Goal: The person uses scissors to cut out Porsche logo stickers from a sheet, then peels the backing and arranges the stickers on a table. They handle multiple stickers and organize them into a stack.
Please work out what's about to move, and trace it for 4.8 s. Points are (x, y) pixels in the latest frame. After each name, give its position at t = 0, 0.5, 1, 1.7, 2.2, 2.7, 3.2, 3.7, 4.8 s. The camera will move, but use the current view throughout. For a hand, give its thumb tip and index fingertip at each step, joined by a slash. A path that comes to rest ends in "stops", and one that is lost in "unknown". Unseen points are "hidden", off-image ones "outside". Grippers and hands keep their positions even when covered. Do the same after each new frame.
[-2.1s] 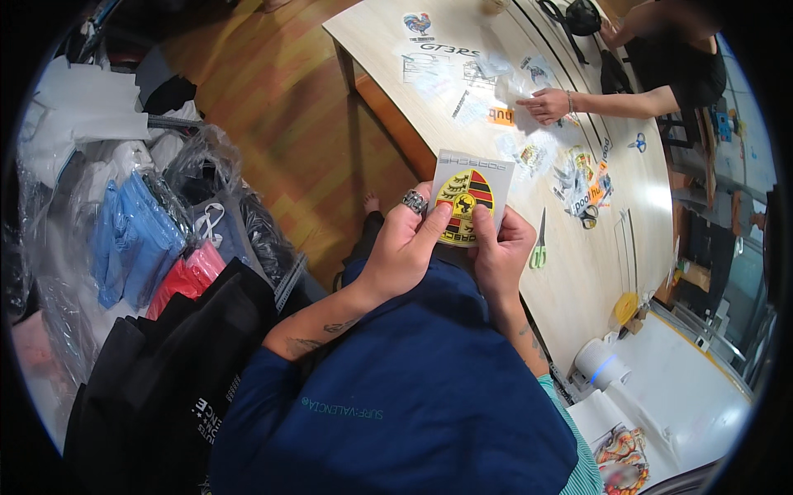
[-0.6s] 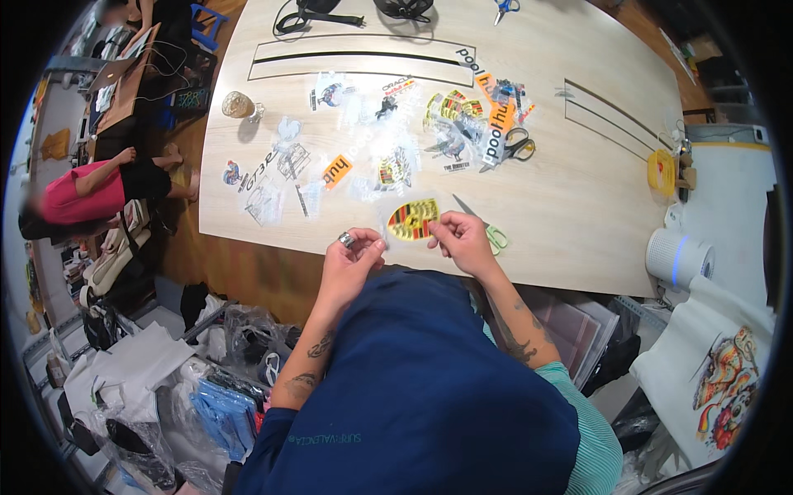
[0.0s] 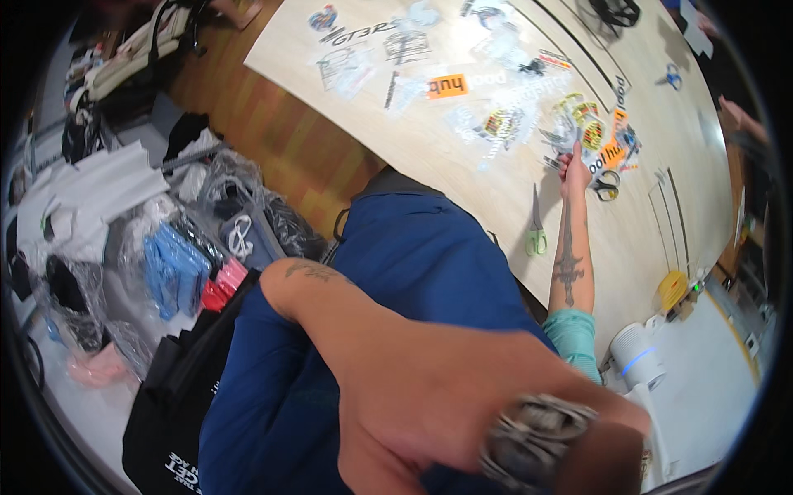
pool hub sticker with white lettering: (467, 82) (467, 82) (484, 87) (535, 138) (550, 187) (556, 172) (556, 224) (556, 188) (406, 157)
left hand: outside (350, 377)/(370, 360) (327, 222)/(324, 230) (470, 133)/(479, 119) (489, 140)/(483, 133) (467, 123)/(464, 102) (439, 149)/(445, 130) (408, 150)/(410, 162) (298, 157)/(303, 153)
right hand: (576, 143)/(565, 154) (461, 91)/(484, 81) (479, 91)/(493, 77) (552, 132)/(546, 121) (601, 203)/(570, 148) (595, 216)/(590, 200) (625, 264)/(626, 254) (680, 289)/(672, 181) (445, 164)/(450, 156)

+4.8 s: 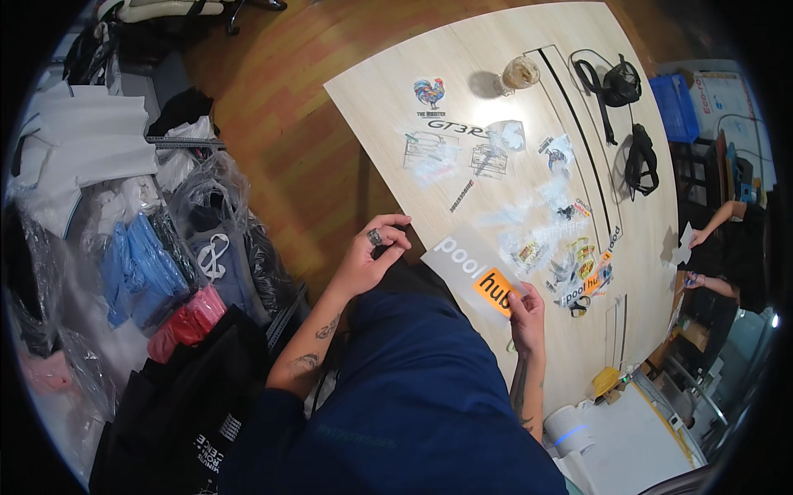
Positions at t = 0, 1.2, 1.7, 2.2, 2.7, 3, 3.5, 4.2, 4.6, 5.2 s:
pool hub sticker with white lettering: (477, 275) (545, 336) (545, 334) (540, 330) (545, 341) (548, 339) (554, 355) stops
Porsche crest sticker: hidden hidden hidden hidden hidden hidden (433, 183) (556, 358) (590, 385) (557, 382)
Oracle Red Bull Racing sticker: hidden hidden hidden hidden hidden hidden (428, 174) (547, 347) (564, 365) (531, 352)
GT3RS car drawing transfer sheet: (455, 146) (455, 146) (459, 163) (458, 156) (453, 152) stops
left hand: (403, 250)/(407, 247) (463, 134)/(457, 123) (464, 136)/(461, 126) (454, 153)/(456, 130) (461, 179)/(455, 152) (448, 191)/(449, 172) (433, 160)/(429, 144) (555, 324)/(560, 317) (572, 343)/(580, 336) (547, 336)/(542, 333)
right hand: (510, 294)/(511, 285) (532, 368)/(529, 363) (534, 363)/(531, 358) (531, 360)/(528, 354) (532, 369)/(529, 364) (535, 368)/(532, 363) (543, 373)/(539, 370) (539, 350)/(558, 328) (582, 383)/(599, 367) (551, 373)/(553, 364)

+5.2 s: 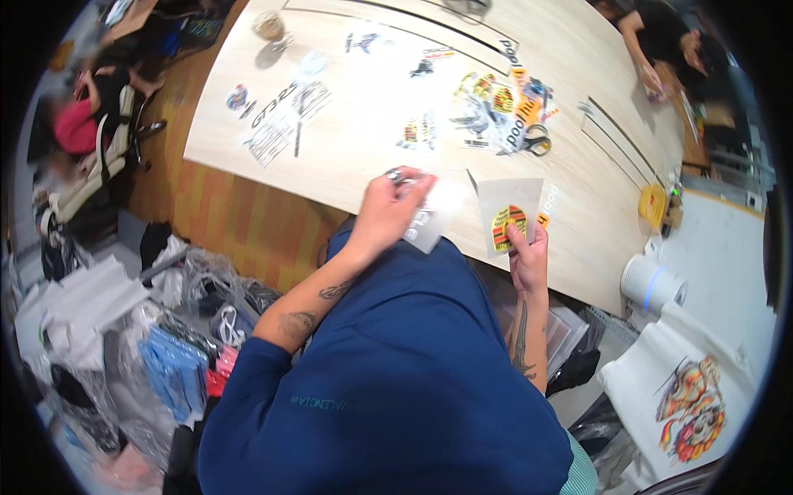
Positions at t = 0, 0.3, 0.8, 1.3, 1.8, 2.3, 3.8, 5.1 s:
Porsche crest sticker: (508, 228) (507, 198) (491, 112) (522, 114) stops
Oracle Red Bull Racing sticker: (428, 213) (398, 203) (392, 199) (489, 128) (474, 140) (479, 134) (483, 128) (483, 128)
pool hub sticker with black lettering: (520, 126) (520, 126) (520, 126) (524, 128) (526, 159) (530, 144) stops
pool hub sticker with black lettering: (514, 67) (514, 67) (514, 67) (514, 67) (514, 67) (516, 65) (537, 71) (537, 71)
Nissan blue car sticker: hidden (539, 90) (539, 90) (539, 90) (539, 90) hidden (545, 97) (577, 112)
Nissan blue car sticker: hidden hidden hidden hidden hidden hidden (532, 100) (550, 90)
left hand: (431, 182)/(432, 185) (397, 181)/(394, 182) (393, 178)/(389, 182) (483, 135)/(503, 116) (483, 146)/(493, 119) (487, 132)/(489, 119) (490, 45)/(489, 43) (485, 42)/(486, 40)
right hand: (511, 225)/(509, 213) (514, 200)/(507, 202) (494, 122)/(500, 143) (509, 149)/(529, 149) (537, 184)/(542, 183) (520, 75)/(538, 70) (548, 82)/(554, 86) (546, 99)/(558, 97)

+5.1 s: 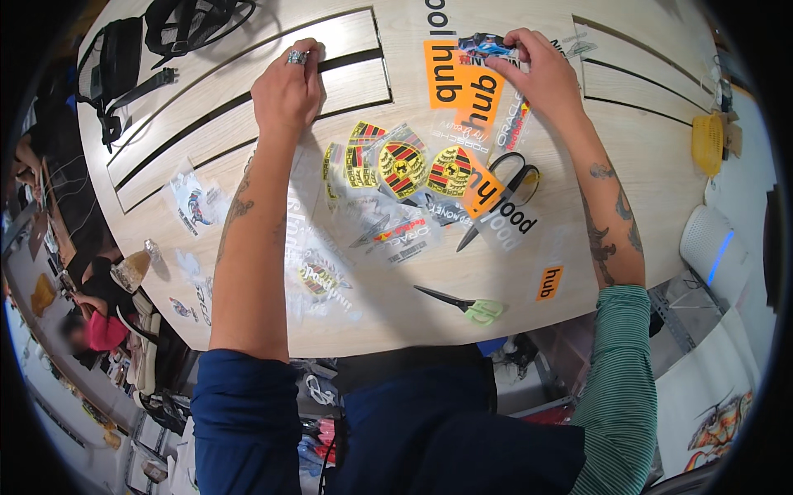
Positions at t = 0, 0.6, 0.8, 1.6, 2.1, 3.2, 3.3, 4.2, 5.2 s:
Porsche crest sticker: (451, 171) (446, 111) stops
GT3RS car drawing transfer sheet: (216, 306) (216, 306) (216, 306) (216, 306) (216, 306) (243, 320) (244, 318) (250, 329) (243, 359)
Bridgestone lettering strip sticker: (234, 325) (234, 325) (234, 325) (234, 325) (234, 325) (234, 325) (234, 325) (253, 326) (253, 327)
left hand: (313, 56)/(315, 49) (312, 57)/(315, 49) (313, 58)/(316, 50) (293, 307)/(302, 299) (258, 327)/(253, 320) (258, 337)/(238, 338) (259, 337)/(238, 339) (254, 347)/(253, 339) (220, 384)/(219, 371)
right hand: (489, 73)/(509, 53) (496, 121)/(513, 78) (500, 130)/(507, 84) (412, 258)/(415, 220) (399, 332)/(403, 314) (274, 335)/(252, 320) (273, 330)/(251, 313) (316, 279)/(305, 252) (285, 349)/(293, 333)

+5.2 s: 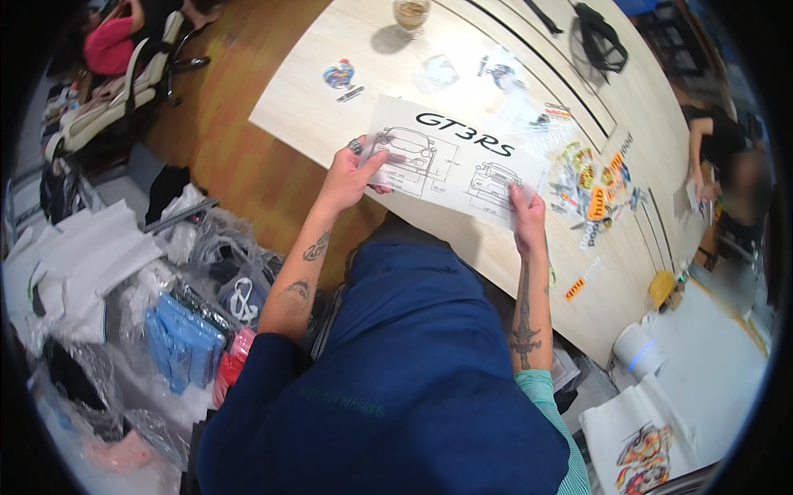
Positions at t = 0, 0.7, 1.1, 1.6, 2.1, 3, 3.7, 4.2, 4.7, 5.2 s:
GT3RS car drawing transfer sheet: (454, 161) (537, 242) (543, 253) (576, 237) (597, 263) (582, 315) (574, 338) (551, 305) (566, 284) (581, 288)
left hand: (387, 153)/(393, 146) (466, 183)/(459, 186) (469, 172)/(477, 177) (518, 189)/(514, 185) (567, 237)/(564, 233) (539, 299)/(537, 268) (523, 296)/(535, 274) (495, 262)/(507, 247) (499, 248)/(507, 236) (528, 261)/(525, 257)
right hand: (516, 186)/(509, 184) (590, 289)/(599, 295) (592, 295)/(605, 286) (609, 282)/(605, 274) (619, 287)/(612, 281) (580, 345)/(583, 334) (607, 356)/(612, 331) (591, 341)/(601, 317) (597, 321)/(597, 307) (611, 317)/(610, 310)

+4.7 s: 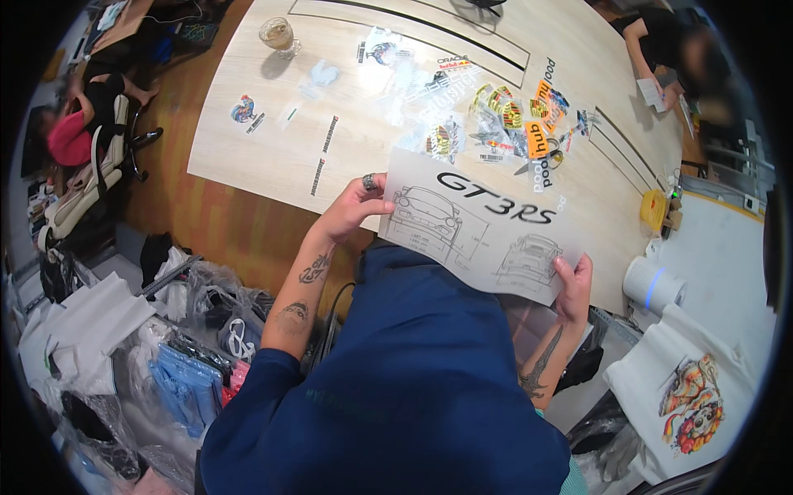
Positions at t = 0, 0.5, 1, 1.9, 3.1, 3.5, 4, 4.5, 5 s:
GT3RS car drawing transfer sheet: (486, 226) (509, 221) (503, 220) (506, 280) (474, 238) (484, 239) (479, 236) (425, 217) (465, 217)
green-handled scissors: (499, 221) (499, 221) (499, 221) (499, 221) (499, 221) (499, 221) (499, 221) (503, 222) (514, 230)
left hand: (391, 211)/(399, 196) (430, 213)/(426, 211) (426, 207)/(424, 205) (440, 258)/(432, 248) (378, 229)/(373, 220) (409, 216)/(402, 215) (417, 217)/(412, 219) (371, 221)/(367, 223) (421, 215)/(412, 218)
right hand: (557, 261)/(554, 245) (579, 253)/(576, 246) (580, 252)/(575, 254) (588, 278)/(586, 277) (569, 281)/(570, 276) (562, 260)/(563, 262) (536, 253)/(536, 253) (496, 242)/(507, 229) (508, 234)/(514, 230)

